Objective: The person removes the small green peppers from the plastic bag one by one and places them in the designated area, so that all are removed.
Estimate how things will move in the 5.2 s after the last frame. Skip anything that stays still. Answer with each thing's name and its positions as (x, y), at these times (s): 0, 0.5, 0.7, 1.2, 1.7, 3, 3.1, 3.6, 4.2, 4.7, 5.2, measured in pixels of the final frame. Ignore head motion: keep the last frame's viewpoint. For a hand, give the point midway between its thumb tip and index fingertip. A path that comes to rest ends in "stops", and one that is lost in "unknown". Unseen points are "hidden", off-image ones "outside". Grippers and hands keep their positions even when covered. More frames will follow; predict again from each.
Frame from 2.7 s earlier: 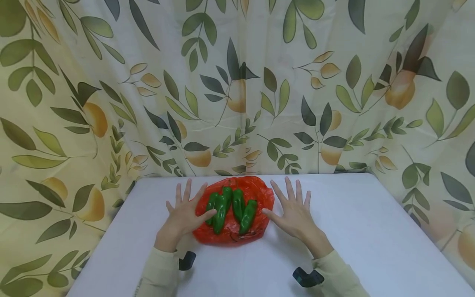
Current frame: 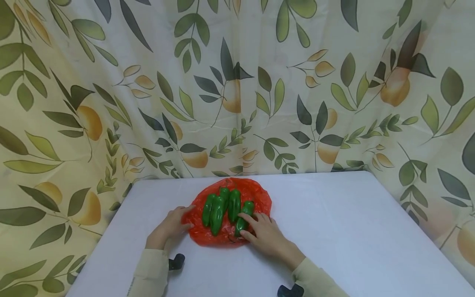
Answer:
small green pepper: (244, 218) (248, 220) (249, 220) (248, 217) (250, 212) (281, 190) (283, 190) (287, 193) (286, 203) (288, 205) (289, 205)
right hand: (247, 223) (250, 224) (251, 225) (253, 220) (254, 217) (285, 187) (287, 187) (293, 189) (296, 196) (296, 201) (295, 200)

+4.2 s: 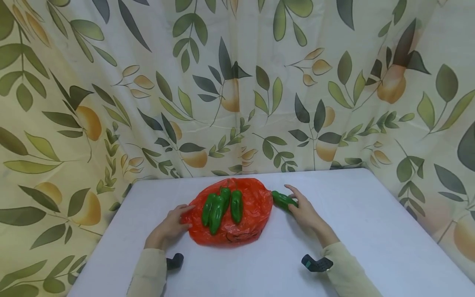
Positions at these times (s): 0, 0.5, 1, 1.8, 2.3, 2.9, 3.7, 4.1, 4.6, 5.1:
right hand: (295, 194) (295, 199) (294, 198) (296, 191) (269, 201) (253, 213) (245, 212) (241, 212) (240, 213) (242, 208)

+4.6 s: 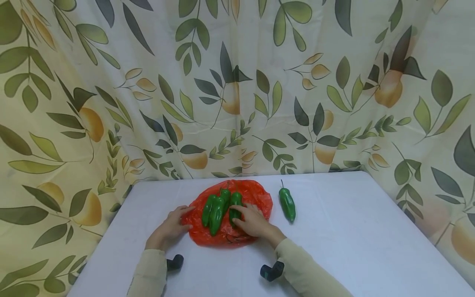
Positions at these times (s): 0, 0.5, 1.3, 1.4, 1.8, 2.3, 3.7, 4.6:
small green pepper: (236, 209) (238, 206) (250, 204) (251, 204) (258, 203) (266, 199) (287, 196) (297, 196)
right hand: (240, 214) (242, 209) (254, 207) (256, 208) (263, 206) (272, 202) (292, 198) (301, 197)

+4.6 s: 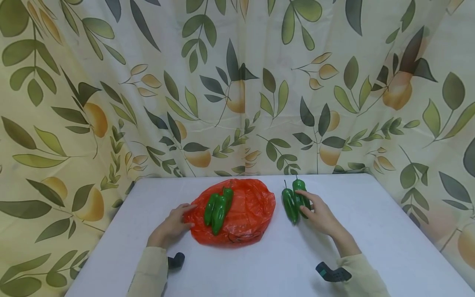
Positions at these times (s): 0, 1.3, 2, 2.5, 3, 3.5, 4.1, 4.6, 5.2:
right hand: (305, 199) (311, 205) (310, 203) (310, 199) (301, 198) (296, 200) (295, 202) stops

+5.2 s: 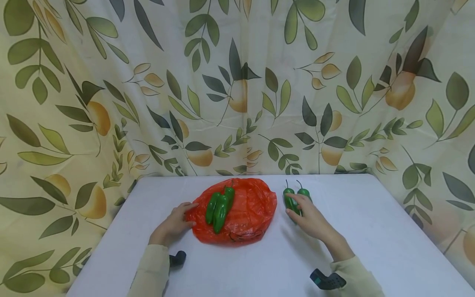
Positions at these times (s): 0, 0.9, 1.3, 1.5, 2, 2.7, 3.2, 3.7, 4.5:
right hand: (294, 202) (287, 207) (288, 207) (288, 206) (282, 208) (250, 211) (234, 212) (225, 216) (229, 213)

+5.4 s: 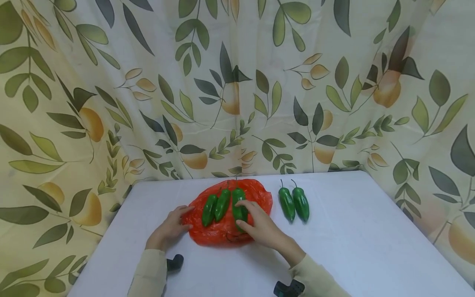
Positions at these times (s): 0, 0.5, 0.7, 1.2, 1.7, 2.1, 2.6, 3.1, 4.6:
small green pepper: (240, 209) (254, 207) (260, 204) (281, 194) (291, 189) (299, 187) (300, 186) (308, 187) (317, 205)
right hand: (244, 214) (258, 212) (265, 208) (288, 196) (298, 186) (307, 181) (308, 180) (313, 179) (327, 199)

